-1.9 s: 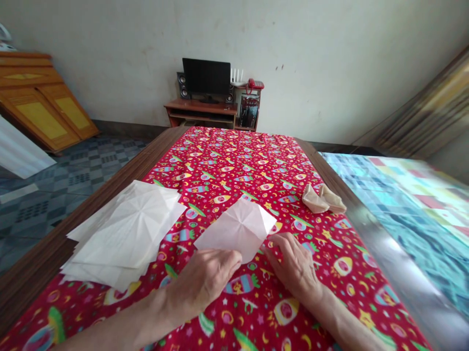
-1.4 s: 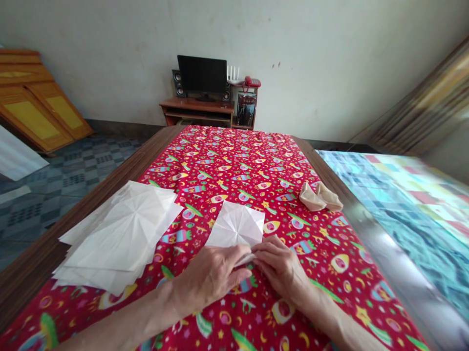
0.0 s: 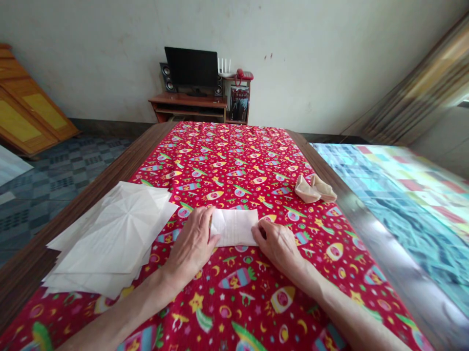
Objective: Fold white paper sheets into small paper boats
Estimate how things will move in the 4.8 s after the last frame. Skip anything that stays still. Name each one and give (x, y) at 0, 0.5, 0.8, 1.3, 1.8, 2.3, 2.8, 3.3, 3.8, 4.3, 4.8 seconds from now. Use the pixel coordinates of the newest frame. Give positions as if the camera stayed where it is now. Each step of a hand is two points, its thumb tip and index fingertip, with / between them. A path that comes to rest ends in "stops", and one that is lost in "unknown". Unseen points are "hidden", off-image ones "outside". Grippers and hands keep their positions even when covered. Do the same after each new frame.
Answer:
left hand: (216, 231)/(218, 214) (239, 253)/(250, 235) (239, 256)/(253, 240) (241, 259)/(253, 242) (228, 263)/(241, 246) (208, 267)/(224, 248) (242, 256)/(253, 236) (237, 240)/(242, 218) (223, 237)/(227, 214) (218, 252)/(230, 232) (216, 248)/(228, 236)
right hand: (257, 227)/(261, 236) (257, 226)/(261, 236) (257, 226)/(261, 236) (257, 236)/(251, 219) (251, 274)/(245, 240) (262, 273)/(253, 244) (261, 266)/(252, 246) (248, 255)/(248, 225) (252, 238)/(250, 216) (247, 260)/(242, 233) (253, 257)/(246, 234)

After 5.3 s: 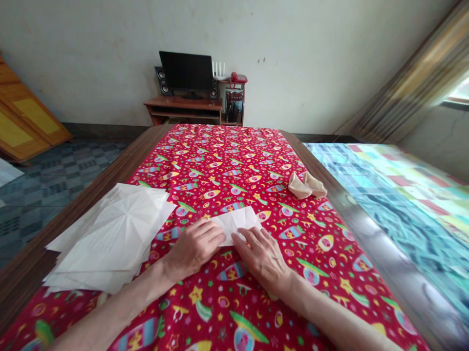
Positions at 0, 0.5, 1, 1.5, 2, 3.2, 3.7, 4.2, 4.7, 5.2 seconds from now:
left hand: (221, 240)/(226, 240) (209, 238)/(225, 238) (217, 230)/(216, 237) (220, 221)/(215, 227) (222, 217)/(223, 207) (240, 243)/(246, 224) (238, 243)/(245, 223) (220, 253)/(230, 232) (239, 241)/(245, 221) (226, 246)/(236, 228)
right hand: (242, 246)/(235, 238) (252, 241)/(241, 237) (251, 236)/(251, 243) (251, 228)/(255, 238) (250, 226)/(255, 234) (250, 225)/(255, 233) (239, 260)/(234, 232) (247, 255)/(240, 235) (242, 243)/(237, 227) (245, 233)/(244, 215)

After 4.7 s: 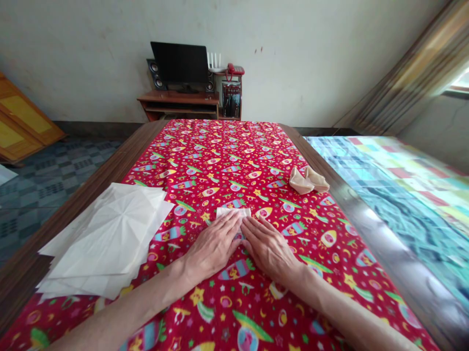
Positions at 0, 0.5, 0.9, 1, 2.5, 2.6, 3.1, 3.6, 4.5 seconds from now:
left hand: (240, 240)/(246, 219) (226, 245)/(236, 226) (214, 248)/(223, 232) (213, 244)/(221, 232) (229, 257)/(240, 239) (230, 254)/(238, 244) (230, 239)/(224, 249) (228, 238)/(223, 246) (226, 236)/(222, 244)
right hand: (243, 241)/(237, 225) (246, 231)/(244, 212) (254, 225)/(254, 221) (252, 225)/(257, 225) (246, 240)/(248, 246) (245, 241)/(247, 246) (252, 251)/(246, 249) (253, 249)/(244, 242) (252, 248)/(242, 243)

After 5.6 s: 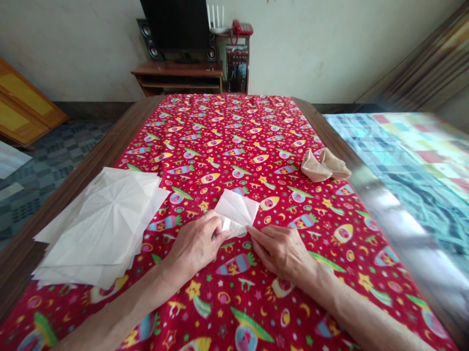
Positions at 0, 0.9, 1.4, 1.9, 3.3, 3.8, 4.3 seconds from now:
left hand: (225, 230)/(215, 238) (224, 228)/(217, 238) (225, 229)/(217, 239) (225, 229)/(217, 239) (211, 248)/(237, 232) (204, 251)/(227, 237) (208, 230)/(227, 225)
right hand: (255, 240)/(248, 231) (253, 249)/(242, 240) (256, 245)/(248, 233) (257, 243)/(248, 232) (255, 244)/(248, 235) (268, 219)/(258, 210) (266, 223)/(258, 221)

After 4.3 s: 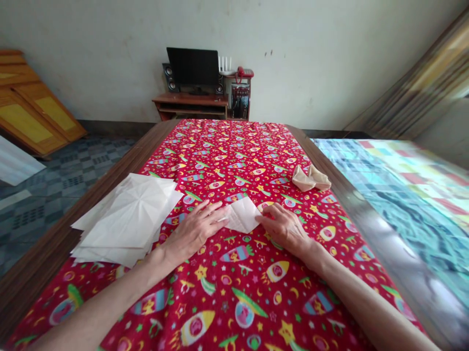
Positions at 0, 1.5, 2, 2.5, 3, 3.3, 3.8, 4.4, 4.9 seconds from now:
white paper sheet: (240, 215) (232, 224) (233, 223) (233, 222) (234, 220) (237, 223) (238, 225) (240, 225) (240, 229)
left hand: (214, 226)/(230, 222) (208, 250)/(232, 235) (211, 253)/(232, 237) (211, 253)/(233, 238) (214, 253)/(234, 238) (212, 253)/(234, 238) (210, 253)/(234, 240) (232, 243)/(240, 238) (233, 231)/(245, 208)
right hand: (262, 221)/(256, 220) (240, 228)/(245, 235) (239, 228)/(244, 234) (241, 228)/(245, 234) (239, 246)/(230, 234) (242, 265)/(235, 242) (260, 263)/(248, 246) (260, 238)/(258, 230) (256, 236)/(258, 227)

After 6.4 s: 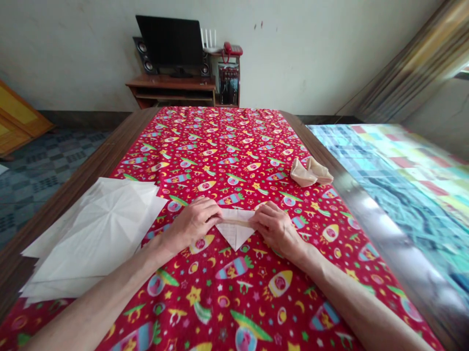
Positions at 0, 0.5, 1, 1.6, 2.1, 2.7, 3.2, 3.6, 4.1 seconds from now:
white paper sheet: (236, 226) (235, 225) (234, 222) (236, 226) (236, 226) (236, 230) (238, 203) (236, 220) (236, 216)
left hand: (221, 217)/(220, 220) (211, 231)/(221, 230) (241, 253)/(251, 228) (218, 249)/(231, 228) (219, 219)/(218, 217) (225, 228)/(216, 225) (222, 204)/(225, 209) (216, 229)/(221, 230) (216, 218)/(211, 226)
right hand: (253, 221)/(251, 226) (257, 234)/(249, 229) (259, 243)/(246, 228) (261, 253)/(251, 232) (249, 226)/(255, 227) (249, 226)/(248, 203) (261, 207)/(255, 207) (254, 228)/(253, 232) (257, 219)/(261, 228)

